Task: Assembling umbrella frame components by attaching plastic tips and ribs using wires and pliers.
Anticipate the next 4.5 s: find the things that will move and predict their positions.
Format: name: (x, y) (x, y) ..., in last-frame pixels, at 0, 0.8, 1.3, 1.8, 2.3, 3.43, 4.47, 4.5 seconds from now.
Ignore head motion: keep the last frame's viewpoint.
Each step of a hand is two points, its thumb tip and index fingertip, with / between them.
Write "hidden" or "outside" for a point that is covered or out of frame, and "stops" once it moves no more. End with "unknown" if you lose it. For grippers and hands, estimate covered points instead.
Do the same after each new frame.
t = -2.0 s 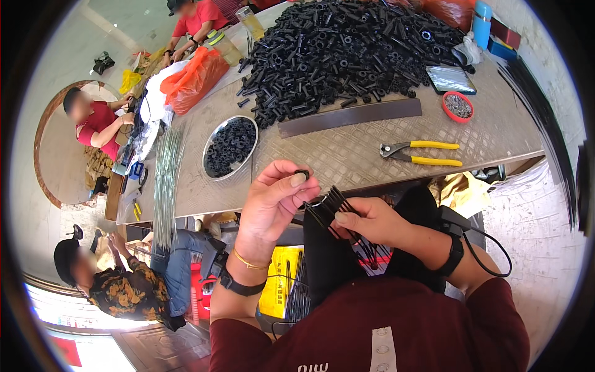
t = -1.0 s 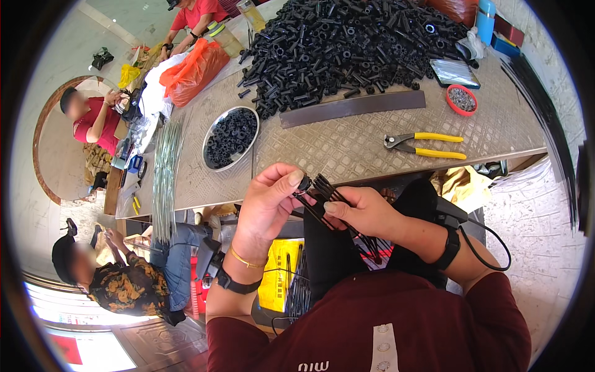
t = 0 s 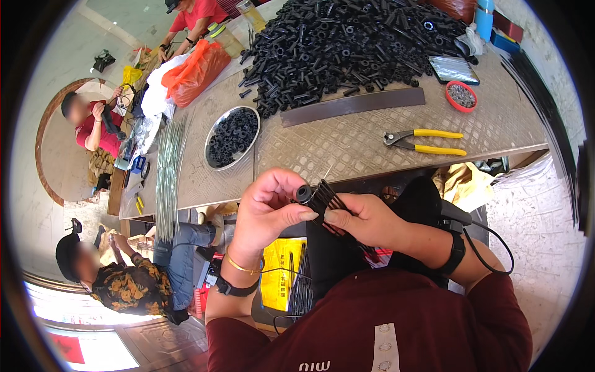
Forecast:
black plastic notched hub: (304, 193) (306, 216) (355, 238) (350, 203) (320, 225) (347, 211) (320, 202) (323, 202)
wired bundle of black umbrella ribs: (338, 218) (336, 236) (340, 274) (343, 257) (337, 248) (361, 250) (334, 229) (337, 230)
yellow-handled pliers: (423, 141) (423, 141) (423, 141) (423, 141) (423, 141) (423, 141) (396, 185) (394, 192)
left hand: (310, 212)/(301, 191) (316, 237)/(322, 191) (337, 271)/(354, 232) (355, 218)/(355, 199) (335, 239)/(328, 221) (355, 223)/(349, 207) (310, 186)/(340, 178) (311, 185)/(342, 178)
right hand: (327, 216)/(318, 213) (328, 236)/(338, 236) (348, 282)/(332, 256) (342, 221)/(350, 236) (320, 245)/(328, 251) (357, 225)/(356, 209) (418, 198)/(416, 187) (415, 208)/(410, 196)

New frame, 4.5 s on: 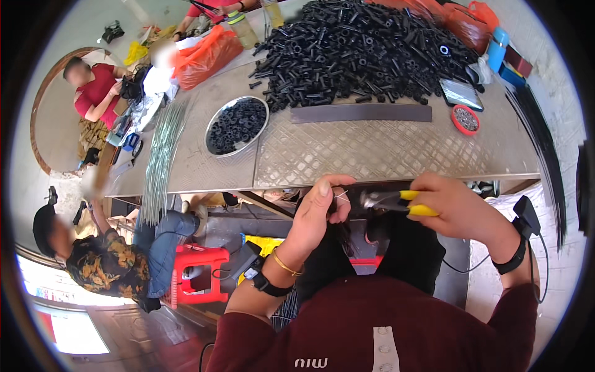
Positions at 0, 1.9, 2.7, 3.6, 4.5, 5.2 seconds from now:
black plastic notched hub: (332, 204) (358, 226) (347, 217) (344, 224) (326, 206) (332, 206)
wired bundle of black umbrella ribs: (343, 232) (361, 264) (355, 240) (354, 245) (356, 226) (356, 230)
yellow-handled pliers: (402, 202) (410, 244) (387, 256) (383, 251) (455, 110) (472, 103)
left hand: (325, 184)/(352, 182) (382, 258)/(381, 219) (338, 214)/(372, 210) (331, 215)/(372, 224) (303, 186)/(343, 206) (315, 187)/(352, 203)
right hand: (419, 220)/(416, 208) (431, 262)/(409, 242) (399, 260)/(389, 282) (398, 255)/(398, 268) (467, 129)/(462, 120) (472, 118)/(475, 109)

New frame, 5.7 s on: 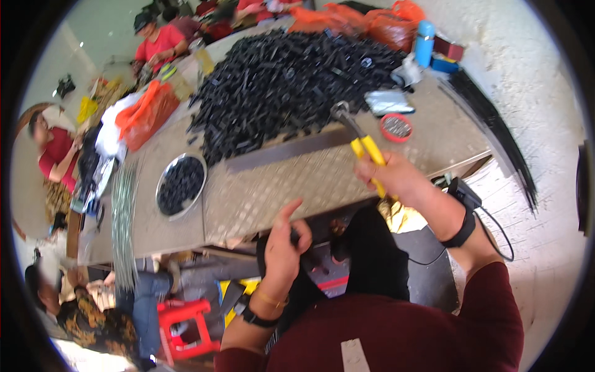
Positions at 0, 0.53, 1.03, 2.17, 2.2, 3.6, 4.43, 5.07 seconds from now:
black plastic notched hub: (295, 236) (296, 246) (300, 245) hidden hidden hidden (276, 242) (275, 250)
wired bundle of black umbrella ribs: (311, 259) (311, 265) (314, 264) (310, 259) (306, 259) hidden (302, 276) (302, 279)
yellow-handled pliers: (360, 141) (306, 204) (308, 205) (304, 209) (300, 210) hidden (330, 236) (315, 239)
left hand: (283, 217)/(299, 199) (281, 229)/(294, 207) (285, 228)/(299, 209) (283, 230)/(297, 215) (281, 231)/(296, 216) (277, 216)/(298, 203) (258, 221)/(295, 220) (258, 227)/(295, 225)
right hand: (357, 165)/(360, 173) (303, 228)/(302, 236) (304, 229)/(307, 237) (300, 238)/(301, 231) (299, 239)/(300, 231) (352, 217)/(353, 203) (358, 246)/(351, 237) (344, 245)/(333, 229)

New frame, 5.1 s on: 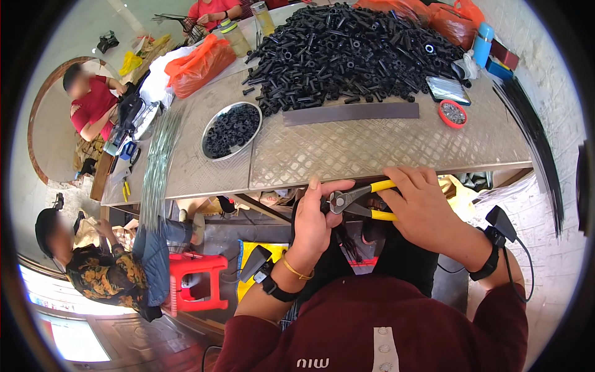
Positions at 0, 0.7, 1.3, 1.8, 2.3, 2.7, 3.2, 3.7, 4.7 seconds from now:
yellow-handled pliers: (368, 200) (367, 205) (365, 206) (366, 209) (419, 119) (427, 127) stops
left hand: (312, 178)/(349, 184) (311, 183)/(350, 192) (315, 191)/(347, 196) (316, 191)/(340, 188) unknown
right hand: (394, 213)/(387, 194) (396, 216)/(391, 205) (388, 220)/(383, 205) (389, 223)/(383, 211) (430, 121)/(426, 110) (459, 145)/(457, 130) (532, 154)/(534, 148) (536, 148)/(537, 146) unknown

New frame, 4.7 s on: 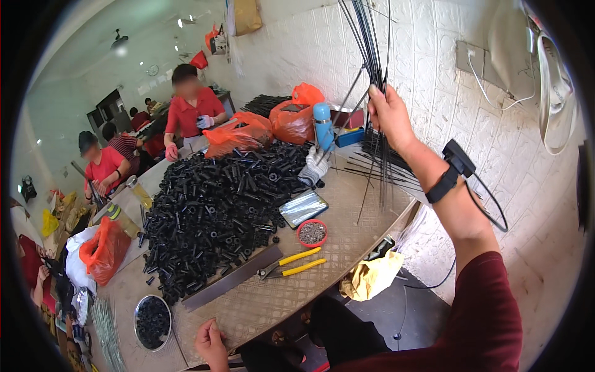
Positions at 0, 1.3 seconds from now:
loose bunch of black umbrella ribs: (377, 91) (179, 346)
left hand: (213, 325)/(214, 321) outside/(192, 348)
right hand: (371, 92)/(372, 103) (277, 365)/(291, 367)

